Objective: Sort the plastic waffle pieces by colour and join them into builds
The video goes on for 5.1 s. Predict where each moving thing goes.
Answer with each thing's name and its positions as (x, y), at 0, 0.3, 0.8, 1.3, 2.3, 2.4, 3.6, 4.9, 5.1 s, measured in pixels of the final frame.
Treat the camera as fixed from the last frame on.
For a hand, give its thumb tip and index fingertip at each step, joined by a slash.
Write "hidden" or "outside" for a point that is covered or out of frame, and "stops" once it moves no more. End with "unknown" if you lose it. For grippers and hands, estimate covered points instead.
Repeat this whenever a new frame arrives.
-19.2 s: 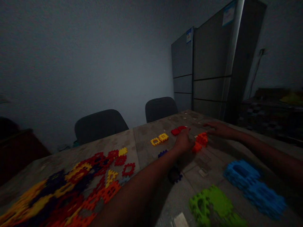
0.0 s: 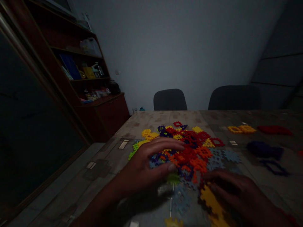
golden yellow waffle piece: (212, 201) (230, 225) outside outside outside outside hidden hidden hidden
solid yellow waffle piece: hidden (169, 147) (168, 146) (172, 146) (216, 211) (225, 224) outside outside hidden
yellow square waffle piece: (174, 223) (174, 223) (174, 223) (174, 223) hidden hidden hidden (203, 212) outside
left hand: (175, 168)/(180, 155) (167, 153)/(171, 144) (166, 153)/(169, 143) (170, 155)/(175, 138) unknown
right hand: (208, 180)/(201, 182) (233, 216)/(217, 196) (227, 220)/(206, 199) unknown

